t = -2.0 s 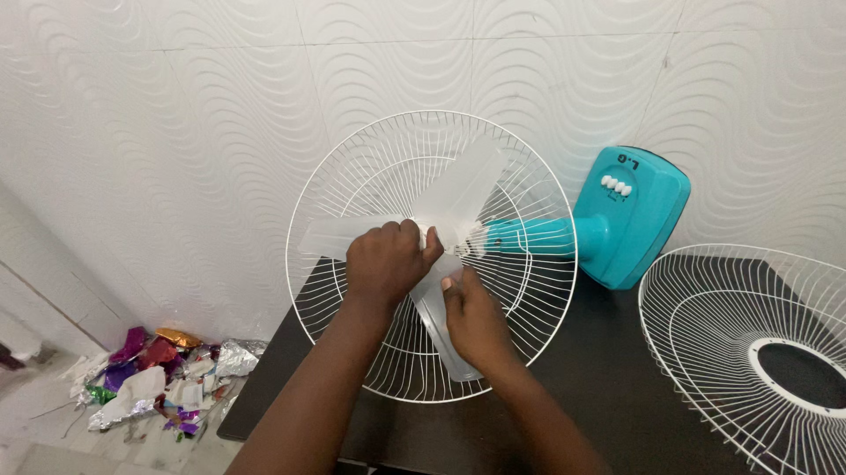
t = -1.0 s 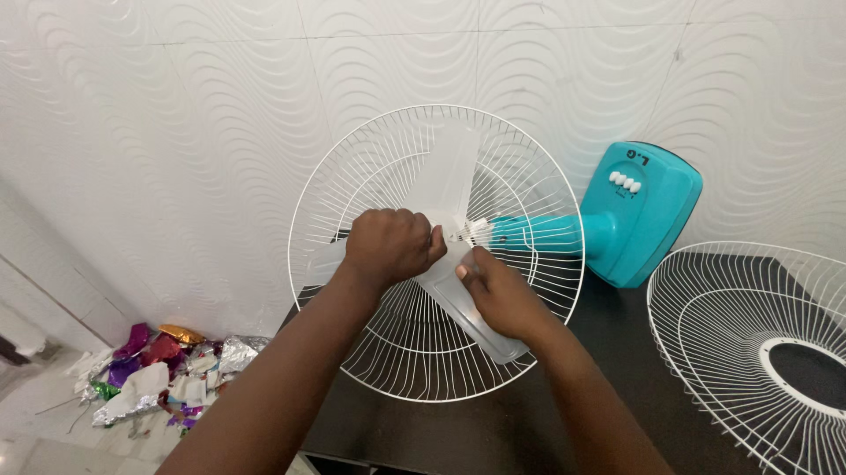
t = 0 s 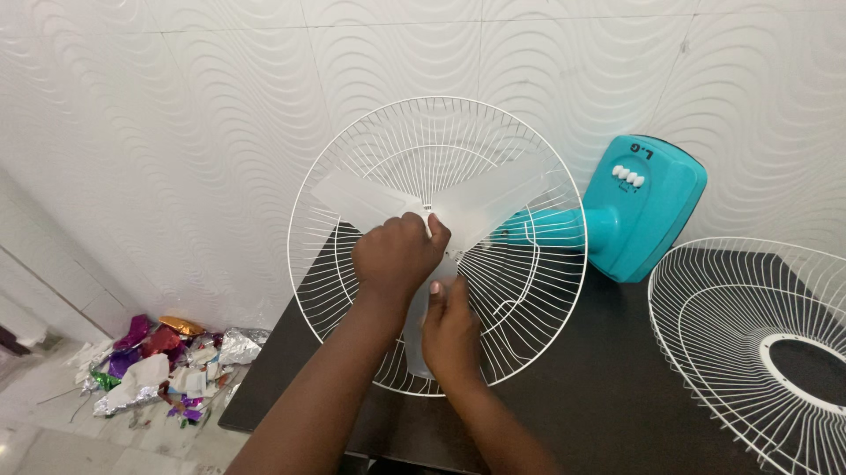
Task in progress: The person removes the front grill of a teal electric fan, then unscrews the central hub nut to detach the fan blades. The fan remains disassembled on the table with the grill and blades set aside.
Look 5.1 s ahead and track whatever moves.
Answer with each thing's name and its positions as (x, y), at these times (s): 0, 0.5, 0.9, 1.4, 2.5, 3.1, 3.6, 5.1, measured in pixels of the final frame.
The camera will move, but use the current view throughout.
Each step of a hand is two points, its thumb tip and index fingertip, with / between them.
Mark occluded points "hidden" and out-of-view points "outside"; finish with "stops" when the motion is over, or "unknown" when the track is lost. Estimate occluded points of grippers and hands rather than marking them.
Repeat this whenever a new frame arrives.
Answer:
translucent three-blade fan rotor: (428, 235) (434, 229) (433, 230) (436, 235) (437, 220) (434, 225) stops
left hand: (432, 217)/(410, 247) (446, 227)/(410, 250) (444, 227)/(407, 242) (445, 227)/(414, 245) (448, 219)/(413, 229) (444, 220)/(410, 234) (442, 222)/(409, 237) (442, 227)/(412, 243)
right hand: (434, 286)/(439, 292) (464, 267)/(471, 262) (462, 268)/(472, 248) (467, 269)/(474, 259) (467, 260)/(472, 248) (462, 258)/(468, 253) (462, 264)/(468, 265) (467, 265)/(465, 258)

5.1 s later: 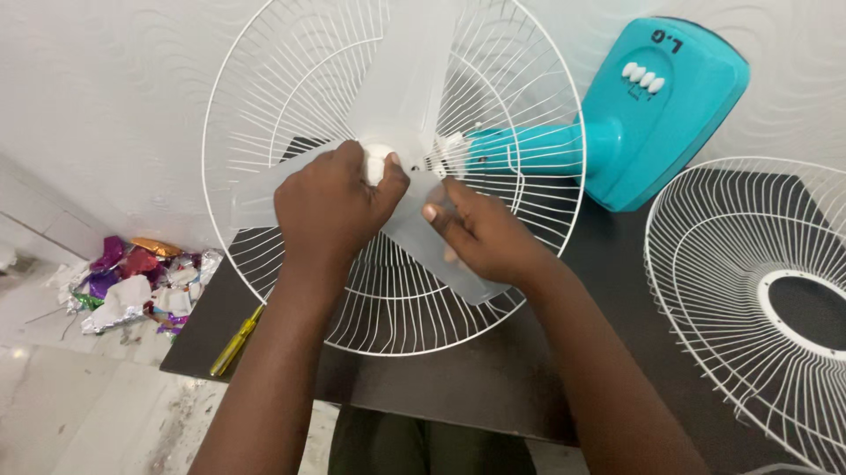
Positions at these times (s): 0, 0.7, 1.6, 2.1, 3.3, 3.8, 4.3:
right hand: (428, 209)/(430, 197) (424, 219)/(434, 222) (427, 215)/(423, 196) (420, 195)/(434, 174) (412, 165)/(429, 178) (414, 184)/(418, 200) (411, 190)/(413, 199)

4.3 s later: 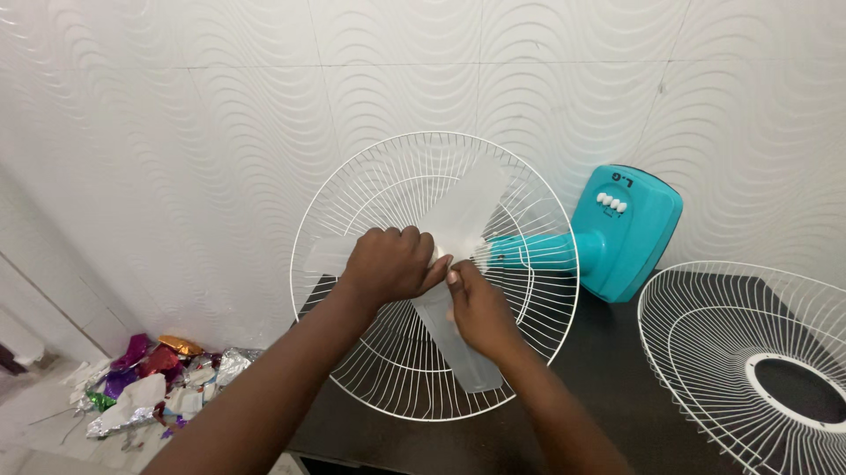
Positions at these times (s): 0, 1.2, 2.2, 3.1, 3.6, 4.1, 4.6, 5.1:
left hand: (447, 258)/(409, 259) (437, 245)/(413, 252) (372, 248)/(359, 222) (363, 260)/(351, 249) (361, 256)/(345, 243) (388, 263)/(383, 276) (388, 270)/(383, 293) (398, 297)/(402, 317)
right hand: (451, 273)/(450, 281) (450, 268)/(449, 277) (453, 273)/(458, 282) (441, 271)/(448, 241) (427, 274)/(449, 266) (414, 265)/(447, 255) (416, 251)/(444, 257) (420, 249)/(445, 261)

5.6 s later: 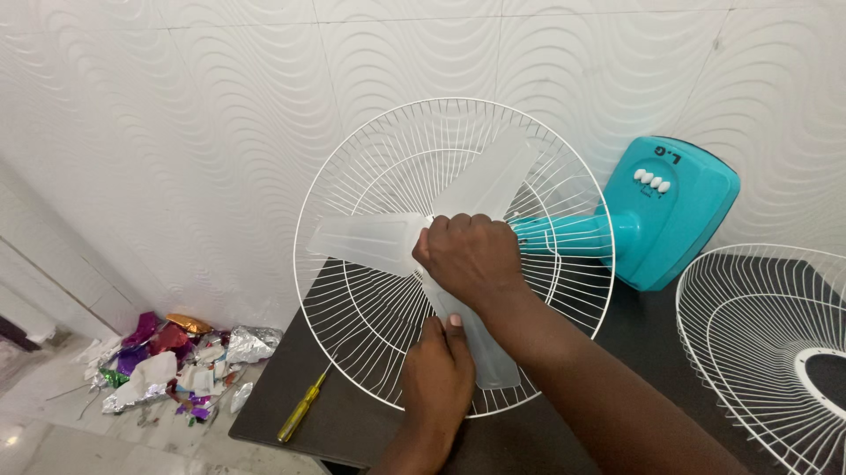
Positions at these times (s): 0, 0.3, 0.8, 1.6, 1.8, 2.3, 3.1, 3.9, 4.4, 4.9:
left hand: (455, 319)/(457, 344) (432, 291)/(419, 315) (398, 249)/(391, 258) (403, 273)/(402, 285) (401, 270)/(400, 283) (389, 240)/(388, 241) (391, 246)/(384, 251) (391, 249)/(384, 252) (425, 234)/(397, 255) (450, 235)/(417, 252)
right hand: (428, 231)/(455, 251) (424, 232)/(457, 244) (419, 248)/(449, 235) (422, 231)/(449, 253) (424, 231)/(453, 254) (418, 254)/(450, 234) (413, 232)/(450, 250) (414, 229)/(445, 248) (466, 249)/(491, 234) (471, 238)/(487, 243)

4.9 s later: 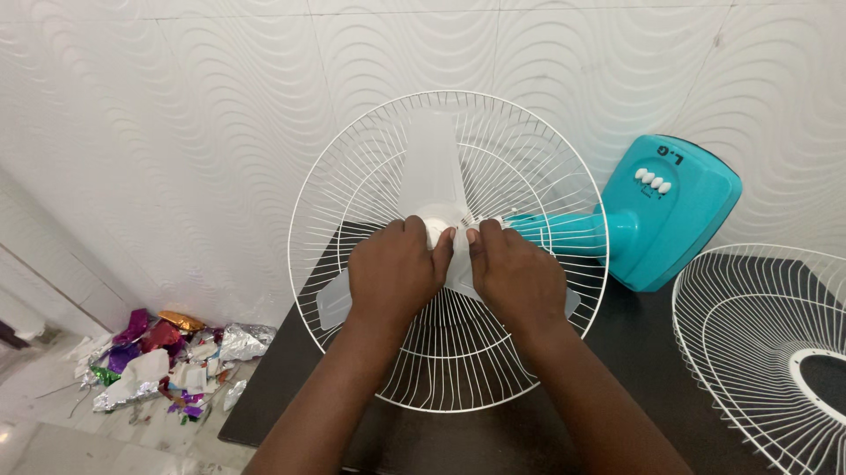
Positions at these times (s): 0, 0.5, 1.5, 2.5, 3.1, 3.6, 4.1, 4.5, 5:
left hand: (451, 231)/(417, 247) (448, 241)/(412, 242) (448, 221)/(414, 243) (443, 245)/(419, 224) (437, 246)/(428, 219) (435, 251)/(428, 210) (442, 252)/(400, 220) (440, 253)/(396, 223) (396, 240)/(391, 224)
right hand: (472, 234)/(487, 240) (467, 226)/(482, 227) (466, 248)/(485, 256) (458, 254)/(480, 234) (473, 250)/(489, 230) (479, 229)/(478, 206) (477, 232)/(481, 200) (478, 235)/(479, 203) (478, 236)/(476, 205)

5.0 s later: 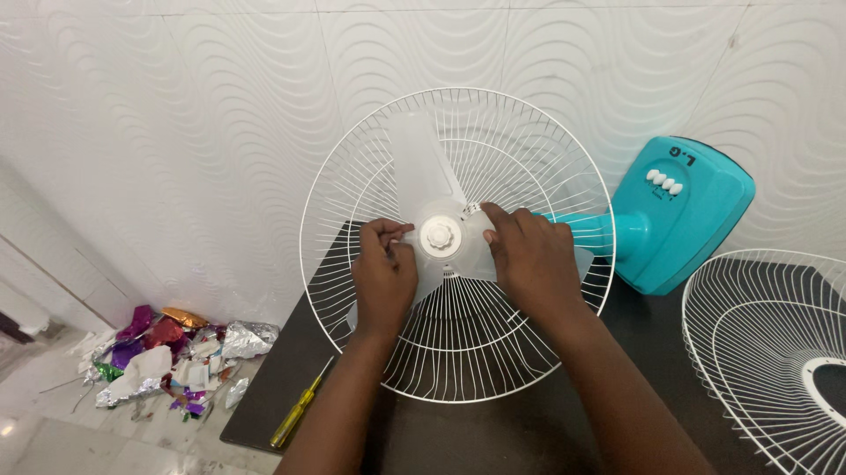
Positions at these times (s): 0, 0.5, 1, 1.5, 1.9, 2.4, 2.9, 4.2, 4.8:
left hand: (405, 240)/(400, 224) (431, 248)/(405, 228) (429, 249)/(403, 230) (442, 254)/(404, 233) (435, 251)/(404, 230) (439, 254)/(404, 232) (440, 255)/(404, 231) (425, 244)/(405, 228) (442, 246)/(405, 228)

